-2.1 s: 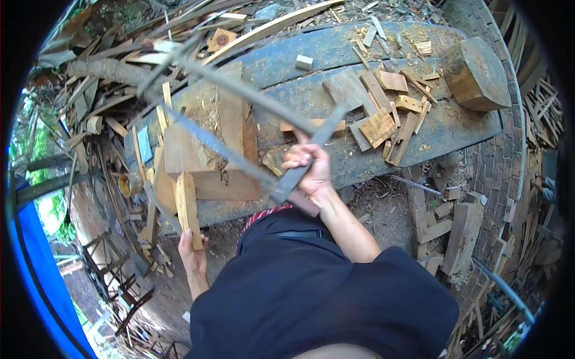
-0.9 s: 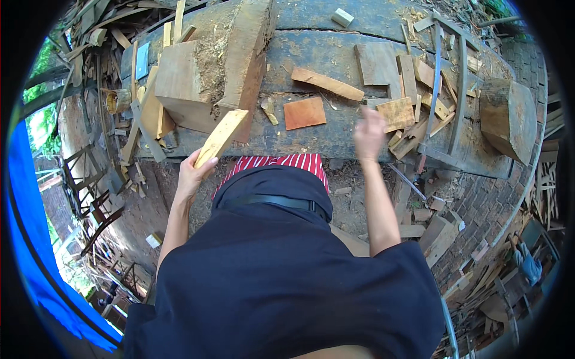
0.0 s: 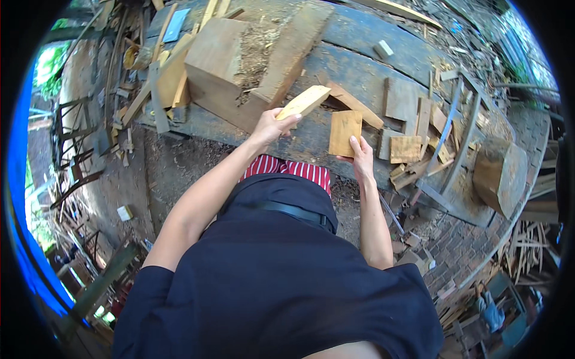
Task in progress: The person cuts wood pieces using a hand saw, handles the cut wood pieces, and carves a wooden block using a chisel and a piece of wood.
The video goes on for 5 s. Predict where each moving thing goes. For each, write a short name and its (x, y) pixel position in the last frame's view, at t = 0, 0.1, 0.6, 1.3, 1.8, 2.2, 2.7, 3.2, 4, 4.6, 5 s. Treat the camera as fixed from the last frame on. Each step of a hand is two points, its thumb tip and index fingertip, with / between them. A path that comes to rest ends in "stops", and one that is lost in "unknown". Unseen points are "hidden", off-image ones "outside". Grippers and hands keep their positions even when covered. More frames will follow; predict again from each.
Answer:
wooden frame saw: (461, 139) (461, 139) (461, 139) (461, 139) (461, 139) (461, 139) (461, 139) (467, 136) (485, 93) outside (171, 5)
narrow wooden piece: (304, 102) (302, 102) (316, 83) (312, 100) stops
flat square orange-brown board: (345, 134) (347, 135) (318, 119) (301, 136) (301, 132) (303, 115) (242, 104) (223, 106) (211, 85) (211, 46) (216, 43)
left hand: (301, 117)/(296, 117) (300, 118)/(293, 112) (315, 116)/(311, 100) (300, 129)/(303, 116) (292, 108)/(301, 112) (265, 91)/(289, 97) (226, 98)/(227, 93) (204, 103)/(210, 96) (195, 83)/(201, 80) (203, 41)/(198, 45) (211, 40)/(199, 36)
right hand: (353, 137)/(347, 135) (357, 138)/(349, 134) (332, 132)/(321, 119) (330, 133)/(316, 120) (331, 132)/(329, 118) (328, 132)/(321, 124) (424, 192)/(419, 192) (445, 185)/(441, 185) (479, 194)/(475, 195) (329, 140)/(315, 147) (267, 110)/(261, 120)

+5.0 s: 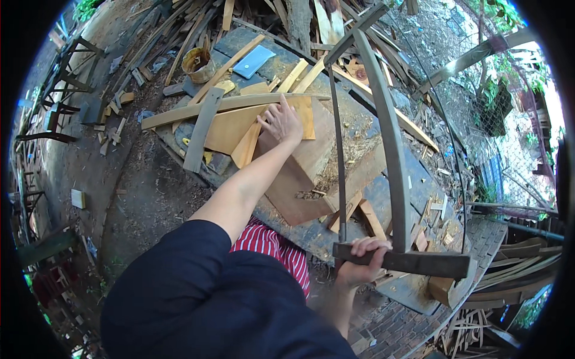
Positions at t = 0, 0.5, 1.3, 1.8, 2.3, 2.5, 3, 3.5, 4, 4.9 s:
wooden frame saw: (389, 130) (373, 147) (357, 159) (372, 160) (353, 165) (350, 165) (350, 161) (355, 162) (359, 155) (360, 151)
left hand: (292, 109)/(282, 97) (291, 109)/(288, 94) (300, 102)/(296, 89) stops
right hand: (386, 249)/(373, 250) (362, 229)/(352, 231) (345, 228)/(346, 233) (355, 231)/(353, 232) (335, 233)/(337, 236) (331, 230)/(334, 234) (333, 227)/(335, 233) (337, 228)/(340, 231) (341, 218)/(343, 220) (341, 211)/(343, 215)

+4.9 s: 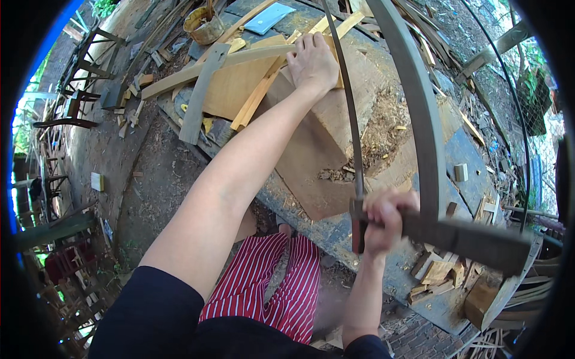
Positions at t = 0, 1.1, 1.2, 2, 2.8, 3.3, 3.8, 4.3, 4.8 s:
wooden frame saw: (420, 94) (420, 75) (414, 80) (424, 89) (411, 113) (402, 70) (406, 63) (423, 103) (427, 103)
right hand: (387, 201)/(390, 209) (398, 168)/(401, 176) (393, 184)/(395, 191) (400, 234)/(400, 239) (384, 242)/(389, 247) (384, 181)/(388, 190) (386, 178)/(391, 186) (392, 221)/(396, 225) (397, 238)/(400, 241)

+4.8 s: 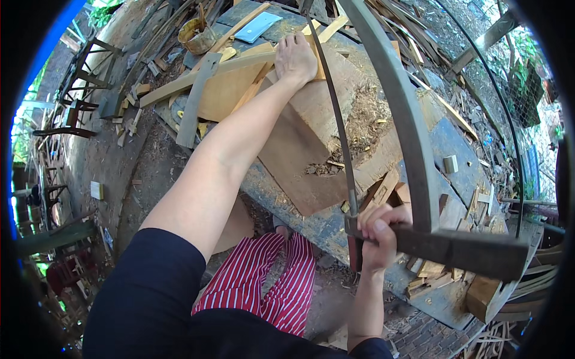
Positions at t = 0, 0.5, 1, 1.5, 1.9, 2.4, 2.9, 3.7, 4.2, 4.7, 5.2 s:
wooden frame saw: (402, 94) (341, 15) (351, 19) (341, 2) outside outside outside (385, 43) (407, 63) (396, 54) (365, 28)
right hand: (383, 222)/(386, 226) (371, 160)/(375, 164) (365, 206)/(371, 212) (366, 140)/(369, 147) (358, 103)/(361, 112) (360, 117)/(364, 123) (360, 119)/(366, 128) (370, 143)/(375, 154) (393, 192)/(396, 201) (378, 195)/(382, 200) (362, 125)/(364, 133)

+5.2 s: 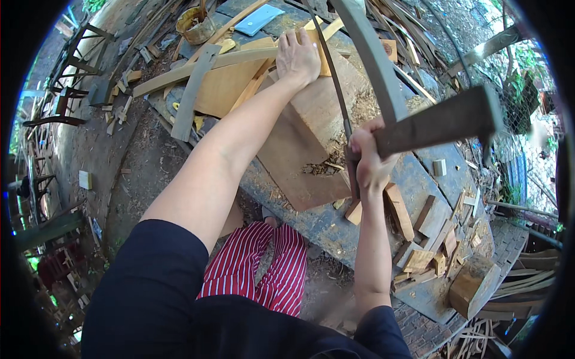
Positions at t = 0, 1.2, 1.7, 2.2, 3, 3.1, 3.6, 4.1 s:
wooden frame saw: (375, 58) (504, 127) (446, 214) (438, 224) stops
flat square orange-brown board: (311, 54) (311, 60) (321, 70) (329, 104) (337, 123) (339, 133) (322, 117) (338, 160)
left hand: (313, 46)/(301, 31) (325, 61)/(298, 30) (326, 77)/(317, 59) (319, 131)/(334, 129) (330, 103)/(341, 107) (332, 111)/(343, 118) (330, 102)/(337, 100) (334, 142)/(345, 150)
right hand: (357, 133)/(359, 142) (474, 215)/(476, 221) (401, 274)/(408, 272) (406, 241)/(406, 239) (367, 179)/(353, 195) (378, 181)/(357, 200) (360, 204)/(359, 196) (378, 184)/(362, 196)

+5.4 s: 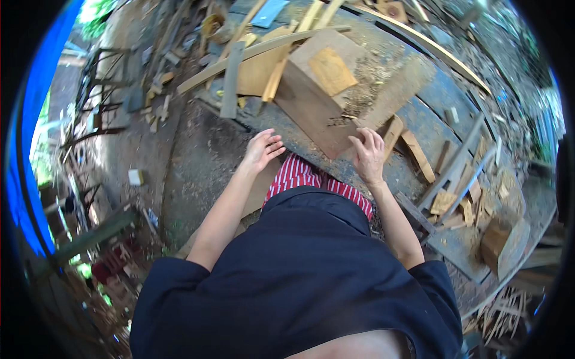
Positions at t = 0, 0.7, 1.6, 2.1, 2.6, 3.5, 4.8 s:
left hand: (268, 133)/(272, 130) (258, 115)/(262, 116) (300, 151)/(301, 147) (271, 168)/(271, 163) (306, 163)/(304, 155) (247, 237)/(249, 236) (172, 206)/(172, 203)
right hand: (356, 148)/(355, 137) (355, 158)/(357, 154) (414, 186)/(431, 191) (438, 208)/(449, 206) (449, 193)/(455, 200) (324, 169)/(317, 161) (145, 127)/(147, 125)

